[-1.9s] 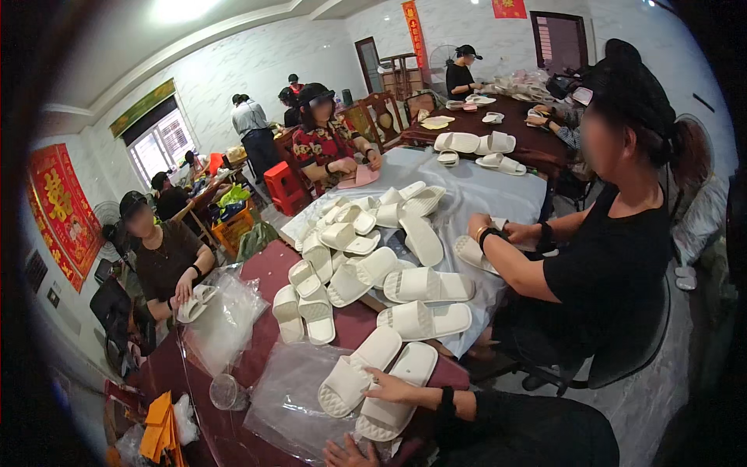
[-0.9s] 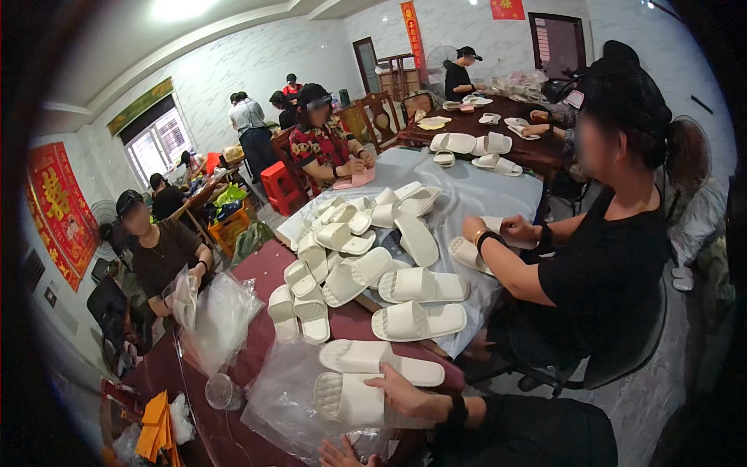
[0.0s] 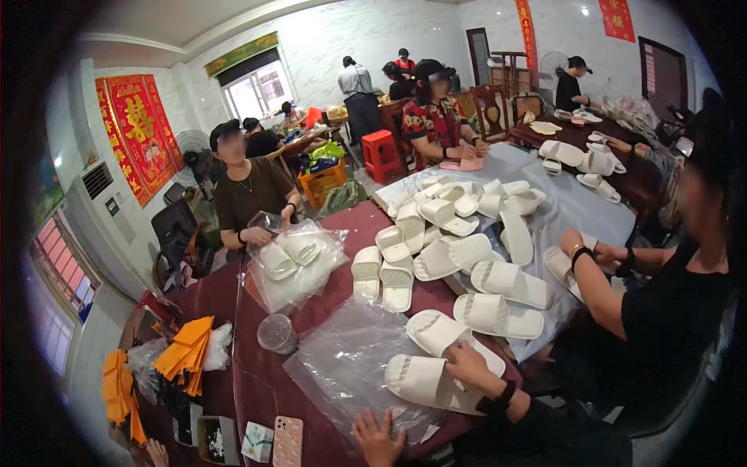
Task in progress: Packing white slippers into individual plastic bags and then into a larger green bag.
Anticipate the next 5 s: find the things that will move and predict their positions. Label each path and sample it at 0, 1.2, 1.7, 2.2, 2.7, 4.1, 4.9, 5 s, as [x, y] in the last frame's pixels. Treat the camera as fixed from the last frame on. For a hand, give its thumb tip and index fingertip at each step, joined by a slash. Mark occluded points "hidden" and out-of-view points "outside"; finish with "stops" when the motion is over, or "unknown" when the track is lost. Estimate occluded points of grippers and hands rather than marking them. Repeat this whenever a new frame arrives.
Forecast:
white slipper: [453, 342] [465, 332] [438, 411] [452, 408] [463, 383] [456, 348] [454, 356] [451, 354]
white slipper: [439, 385] [443, 375] [468, 444] [463, 448] [457, 426] [408, 393] [397, 379] [398, 367]
clear plastic bag: [362, 371] [362, 371] [362, 371] [377, 364] [378, 370] [400, 360] [402, 369] [403, 367]
left hand: [402, 432]/[386, 413] [397, 428]/[383, 409] [407, 426]/[390, 406] [393, 411]/[384, 394] [410, 416]/[403, 397] [410, 422]/[389, 411] [398, 426]/[389, 417] [406, 425]/[397, 415]
right hand: [449, 365]/[451, 355] [449, 360]/[447, 355] [465, 427]/[447, 421] [470, 430]/[452, 420] [465, 413]/[464, 401] [414, 389]/[416, 372] [422, 429]/[403, 405] [420, 418]/[405, 398]

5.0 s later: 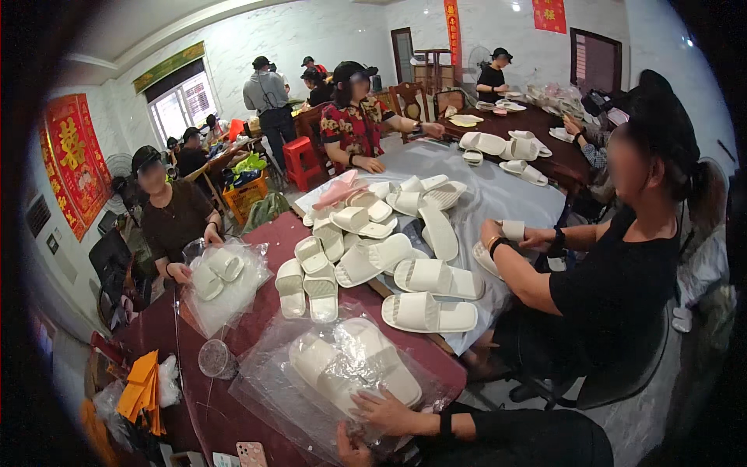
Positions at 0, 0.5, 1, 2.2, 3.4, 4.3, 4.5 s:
white slipper: [377, 362] [363, 353] [363, 353] [363, 353] [361, 362] [363, 344] [328, 382]
white slipper: [334, 379] [332, 380] [332, 380] [332, 380] [329, 390] [367, 360] [334, 395]
clear plastic bag: [338, 379] [332, 381] [330, 382] [327, 379] [332, 382] [358, 352] [329, 393]
left hand: [361, 433]/[350, 425] [355, 438]/[343, 428] [362, 436]/[346, 427] [354, 438]/[344, 427] [365, 439]/[351, 422] [385, 464]/[359, 451] outside
right hand: [373, 425]/[351, 408] [401, 412]/[386, 386] [400, 406]/[387, 385] [377, 431]/[349, 397] [371, 428]/[357, 418] [427, 369]/[417, 355] [437, 360]/[397, 368]

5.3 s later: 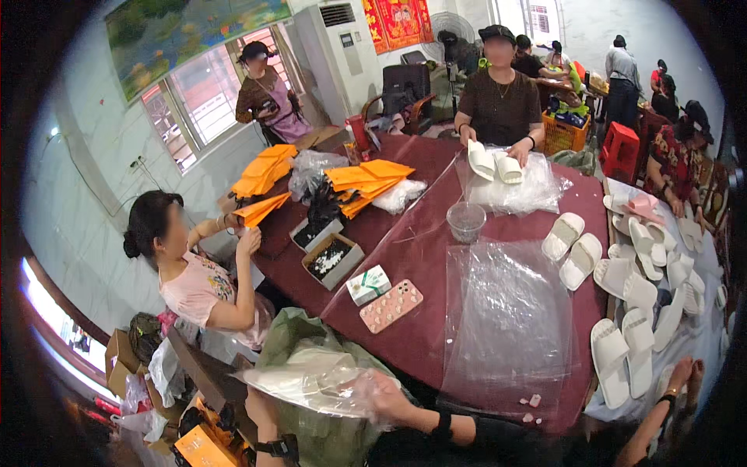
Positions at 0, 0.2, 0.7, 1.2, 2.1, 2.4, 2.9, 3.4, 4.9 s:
white slipper: [315, 376] [347, 374] [328, 391] [335, 389] hidden hidden hidden hidden hidden
white slipper: [306, 391] [326, 393] [317, 416] [326, 407] hidden hidden hidden hidden hidden
clear plastic bag: [317, 383] [339, 381] [325, 402] [333, 401] hidden hidden hidden hidden hidden
white slipper: [610, 363] [610, 363] [610, 363] [610, 363] [610, 363] [610, 363] [610, 363] [613, 362] [597, 355]
left hand: [268, 389]/[259, 382] [261, 387]/[251, 384] [285, 388]/[267, 373] [366, 421]/[358, 389] [483, 383]/[496, 361] [488, 386]/[499, 365] [480, 373]/[488, 354] stops
right hand: [360, 387]/[356, 381] [346, 388]/[344, 384] [347, 420]/[335, 410] [398, 395]/[390, 374] [503, 368]/[517, 343] [527, 388]/[546, 359] [532, 381]/[551, 360] [603, 382]/[625, 376] [588, 343]/[589, 337]

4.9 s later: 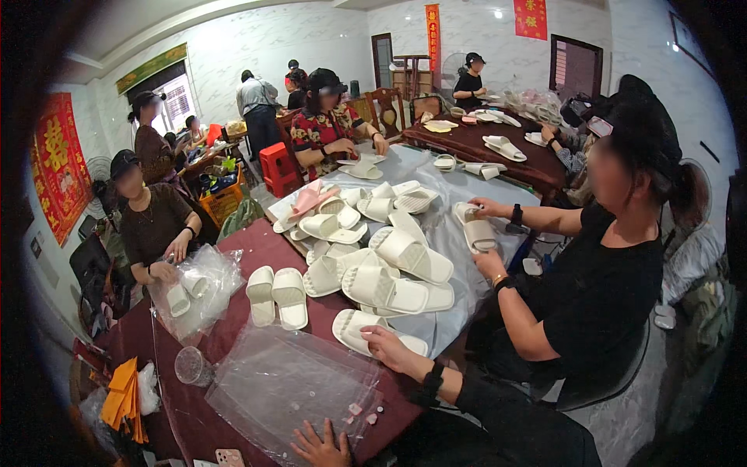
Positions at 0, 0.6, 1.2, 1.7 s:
white slipper: [378, 336] [354, 336] [342, 414] [334, 452]
white slipper: [413, 297] [397, 311] [346, 381] [357, 429]
left hand: [342, 436]/[325, 423] [340, 436]/[325, 423] [340, 439]/[320, 426] [338, 427]/[307, 422]
right hand: [364, 335]/[361, 330] [383, 316]/[360, 326] [388, 370]/[386, 401] [376, 402]/[381, 437]

